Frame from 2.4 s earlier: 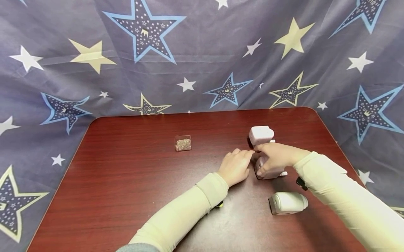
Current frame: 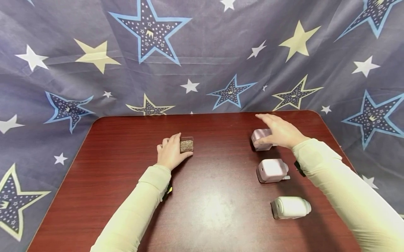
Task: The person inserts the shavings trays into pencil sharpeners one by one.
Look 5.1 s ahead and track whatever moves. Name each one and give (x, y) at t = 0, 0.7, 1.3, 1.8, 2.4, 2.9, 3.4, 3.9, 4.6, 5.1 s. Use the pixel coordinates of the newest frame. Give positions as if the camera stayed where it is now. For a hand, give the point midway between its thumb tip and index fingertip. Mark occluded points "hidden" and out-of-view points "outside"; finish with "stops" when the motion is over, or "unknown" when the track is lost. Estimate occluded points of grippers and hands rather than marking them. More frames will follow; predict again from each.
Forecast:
clear tray of pencil shavings: (186, 145) (187, 144) (187, 144) (188, 144) (200, 145) (210, 147) (218, 147) (221, 147) (229, 146) (235, 146)
left hand: (182, 142) (180, 143) (180, 143) (181, 143) (193, 145) (203, 145) (210, 145) (211, 146) (219, 146) (226, 146)
right hand: (251, 129) (249, 133) (251, 139) stops

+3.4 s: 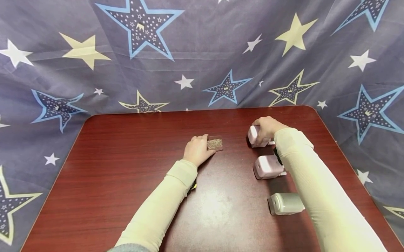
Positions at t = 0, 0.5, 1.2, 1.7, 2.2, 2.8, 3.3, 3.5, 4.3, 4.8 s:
clear tray of pencil shavings: (214, 144) (216, 145) (225, 144) (231, 144) (237, 143) (241, 142) (243, 141) stops
left hand: (206, 142) (207, 143) (215, 143) (222, 143) (227, 142) (232, 142) (233, 141) (235, 141) (239, 140) (239, 139)

